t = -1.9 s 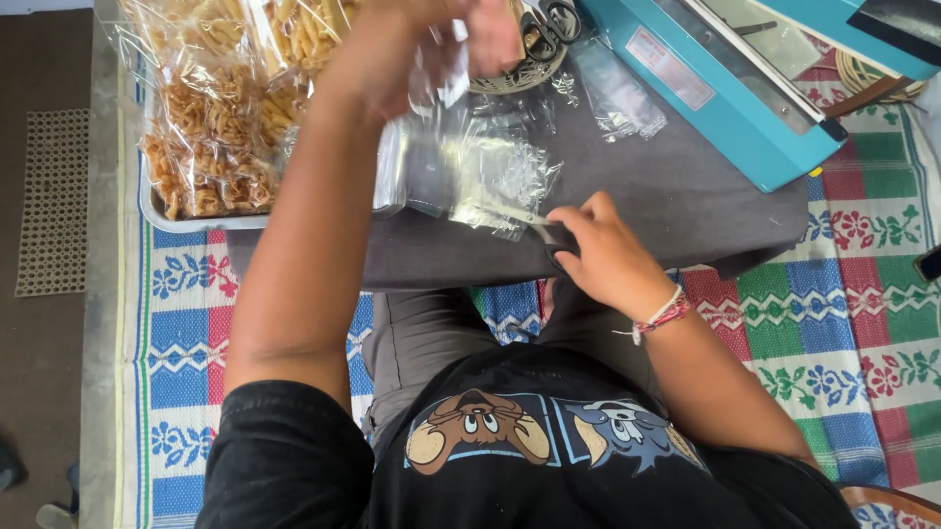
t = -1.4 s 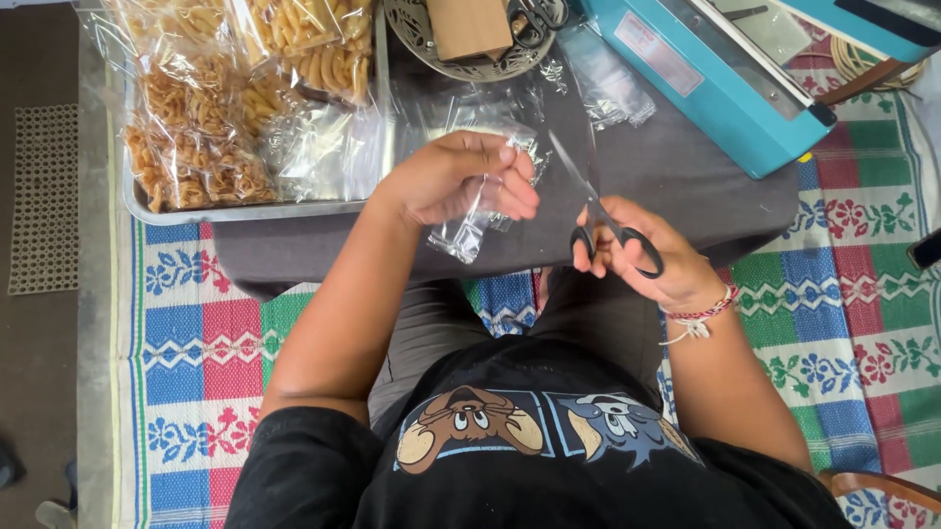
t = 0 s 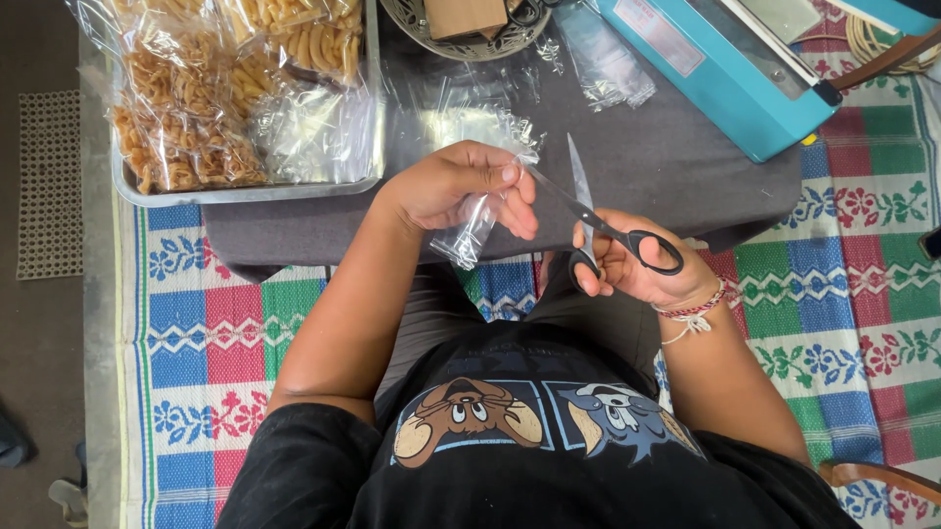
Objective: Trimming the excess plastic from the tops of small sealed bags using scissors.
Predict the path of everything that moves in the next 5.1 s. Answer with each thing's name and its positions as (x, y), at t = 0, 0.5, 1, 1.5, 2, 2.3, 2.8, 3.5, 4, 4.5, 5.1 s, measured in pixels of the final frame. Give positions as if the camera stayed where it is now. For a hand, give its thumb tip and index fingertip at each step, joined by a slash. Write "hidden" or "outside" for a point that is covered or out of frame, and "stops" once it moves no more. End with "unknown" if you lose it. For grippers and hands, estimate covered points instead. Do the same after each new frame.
black-handled scissors: (593, 219) (583, 218) (584, 216) (582, 221) (581, 222) (585, 222) (587, 169) (574, 165) stops
small clear plastic bag: (479, 215) (491, 229) (497, 233) (495, 236) (495, 238) (490, 242) (501, 213) (557, 144) (591, 55) hidden hidden
left hand: (515, 173)/(534, 197) (534, 197)/(552, 217) (544, 215)/(562, 235) (545, 223)/(552, 245) (542, 232)/(553, 254) (532, 233)/(541, 258) (530, 190)/(544, 205) (508, 129)/(510, 95) (455, 178)/(464, 159) (448, 200)/(459, 195) (460, 210)/(473, 208)
right hand: (660, 246)/(578, 241) (653, 241)/(565, 242) (655, 240)/(564, 236) (658, 245)/(563, 237) (646, 248)/(575, 229) (648, 253)/(572, 215) (601, 204)/(606, 181) (567, 120)/(562, 124) (623, 51)/(622, 55) (473, 134)/(500, 108) (518, 79)/(507, 88)

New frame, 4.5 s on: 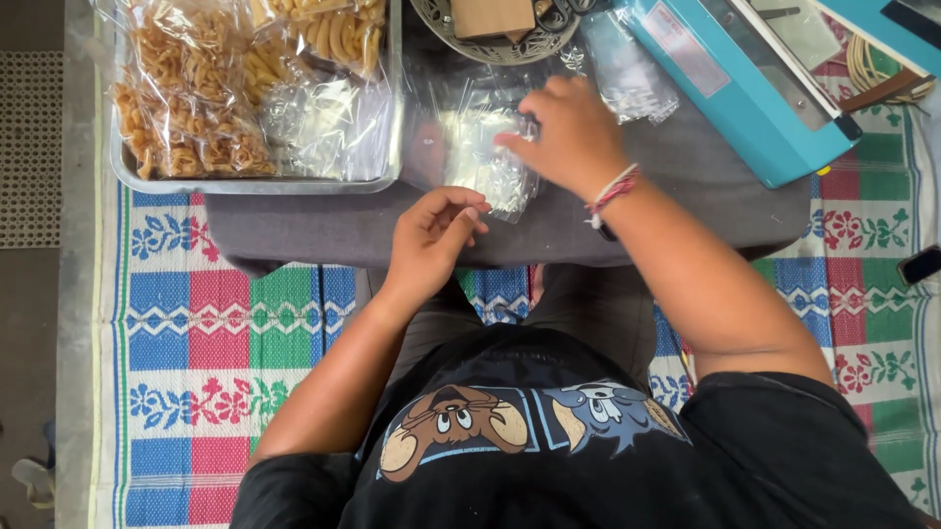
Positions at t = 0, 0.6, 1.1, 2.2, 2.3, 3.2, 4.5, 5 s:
small clear plastic bag: hidden (513, 101) (528, 196) (535, 282) (538, 255) (548, 217) (554, 244) (545, 199)
left hand: (472, 210)/(483, 205) (484, 222)/(497, 220) (492, 137)/(507, 129) (498, 142)/(491, 127) (528, 163)/(521, 145) (553, 202)/(553, 174) (549, 203)/(546, 185) (486, 161)/(480, 147)
right hand: (496, 140)/(524, 115) (550, 90)/(538, 98) (530, 243)/(544, 213) (546, 311)/(536, 299) (542, 281)/(538, 283) (558, 210)/(562, 209) (562, 223)/(564, 234) (584, 210)/(581, 213)

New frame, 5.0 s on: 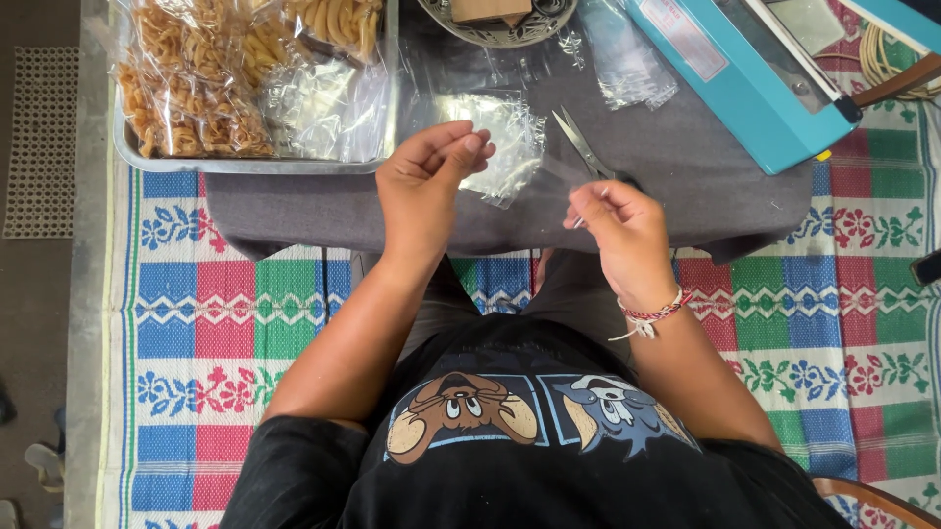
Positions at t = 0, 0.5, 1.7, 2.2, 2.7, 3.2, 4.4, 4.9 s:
black-handled scissors: (595, 165) (595, 165) (591, 163) (621, 187) (599, 226) (596, 247) (591, 229) (587, 228)
small clear plastic bag: (537, 179) (520, 236) (508, 265) (490, 245) (493, 240) (493, 241) (512, 240) (511, 247)
left hand: (477, 139)/(471, 125) (484, 169)/(472, 135) (542, 240)/(553, 256) (522, 208)/(539, 225) (525, 200)/(543, 214) (524, 202)/(542, 218) (542, 239)/(549, 257) (545, 244)/(554, 263)
right hand: (577, 192)/(575, 196) (565, 210)/(568, 216) (582, 182)/(600, 180) (626, 225)/(639, 197) (592, 279)/(584, 233) (635, 288)/(580, 262) (667, 261)/(573, 250) (661, 257)/(567, 245)

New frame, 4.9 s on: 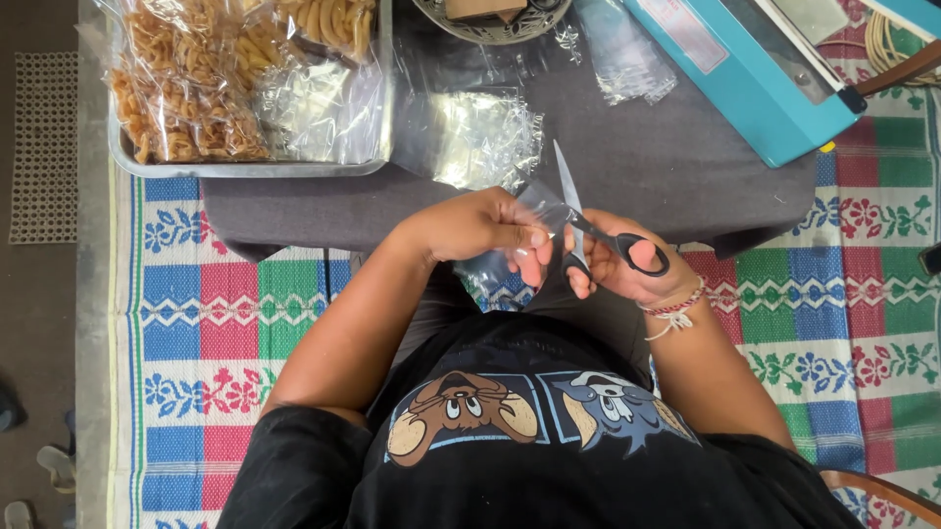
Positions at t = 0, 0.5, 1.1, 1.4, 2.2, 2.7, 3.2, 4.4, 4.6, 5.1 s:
black-handled scissors: (584, 223) (575, 226) (571, 229) (613, 172) (578, 157) stops
small clear plastic bag: (509, 244) (513, 250) (512, 252) (504, 245) (533, 232) (622, 55) hidden hidden hidden hidden
small clear plastic bag: hidden hidden hidden hidden hidden hidden hidden (533, 142) (531, 174) (533, 165)
left hand: (542, 240)/(552, 259) (547, 255)/(552, 273) (539, 262)/(541, 279) (536, 234)/(546, 251) (565, 200)/(575, 213) (556, 219)/(559, 225) (551, 224)/(557, 228) (523, 176)/(544, 165) (527, 161)/(552, 158) (470, 108)/(467, 104)
right hand: (659, 251)/(566, 241) (644, 255)/(564, 247) (630, 255)/(559, 246) (595, 192)/(616, 154) (566, 169)/(560, 171) outside/(632, 7) (576, 30)/(570, 47) (579, 131)/(579, 131) (578, 173)/(567, 173) (607, 231)/(609, 231)

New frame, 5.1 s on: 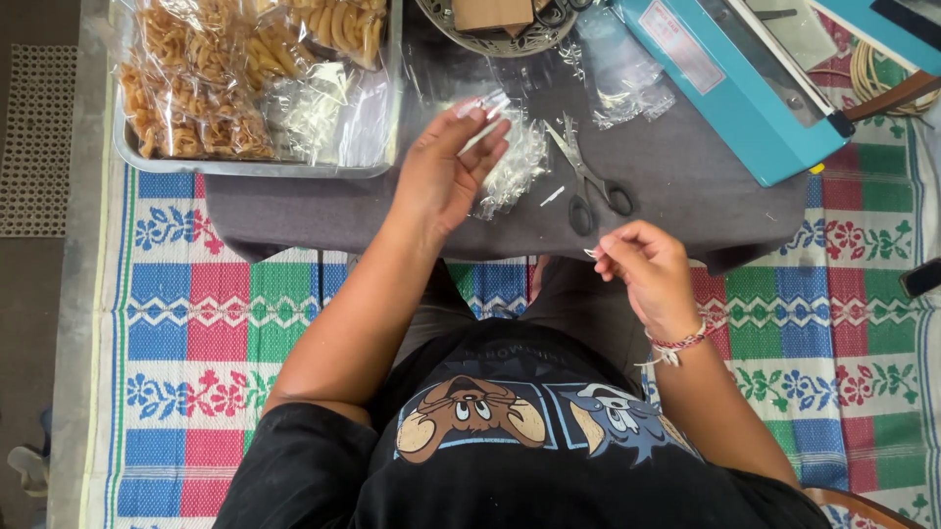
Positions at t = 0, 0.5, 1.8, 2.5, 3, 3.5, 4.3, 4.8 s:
small clear plastic bag: (537, 173) (550, 214) (546, 222) (547, 222) (562, 211) (565, 203) (509, 286) (512, 274)
left hand: (478, 115)/(475, 111) (441, 109)/(437, 106) (537, 195)/(563, 176) (515, 178)/(526, 177) (507, 182)/(530, 171) (500, 178)/(519, 163) (559, 285)/(573, 262) (556, 255)/(571, 266)
right hand: (606, 240)/(607, 241) (601, 280)/(616, 242) (550, 208)/(556, 202) (561, 229)/(573, 220) (598, 205)/(603, 203) (621, 199)/(621, 192) (551, 250)/(549, 252) (554, 234)/(557, 237)

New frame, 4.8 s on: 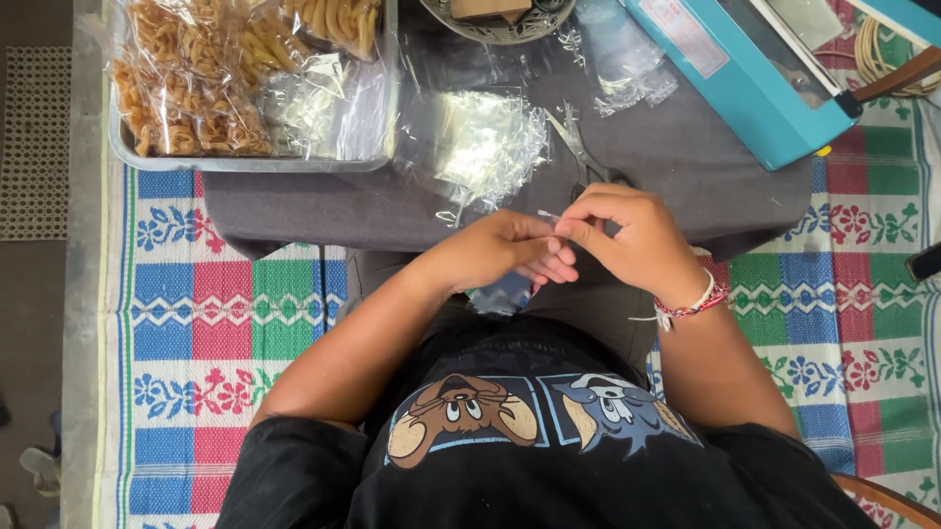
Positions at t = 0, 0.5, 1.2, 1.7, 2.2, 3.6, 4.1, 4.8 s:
black-handled scissors: (582, 156) (582, 156) (616, 188) (624, 197) (622, 215) (608, 248) stops
small clear plastic bag: (515, 264) (510, 249) (480, 198) (489, 190) (491, 197) (519, 236) (520, 245) (520, 261)
left hand: (559, 245)/(573, 255) (542, 221)/(557, 237) (494, 144)/(518, 156) (501, 131)/(529, 146) (509, 138)/(535, 156) (552, 219)/(565, 241) (554, 230)/(569, 248) (559, 255)/(570, 272)
right hand: (556, 223)/(559, 226) (597, 182)/(604, 175) (629, 239)/(648, 208) (637, 249)/(653, 213) (618, 258)/(644, 224) (666, 291)/(585, 265) (693, 278)/(586, 265) (687, 284)/(578, 273)

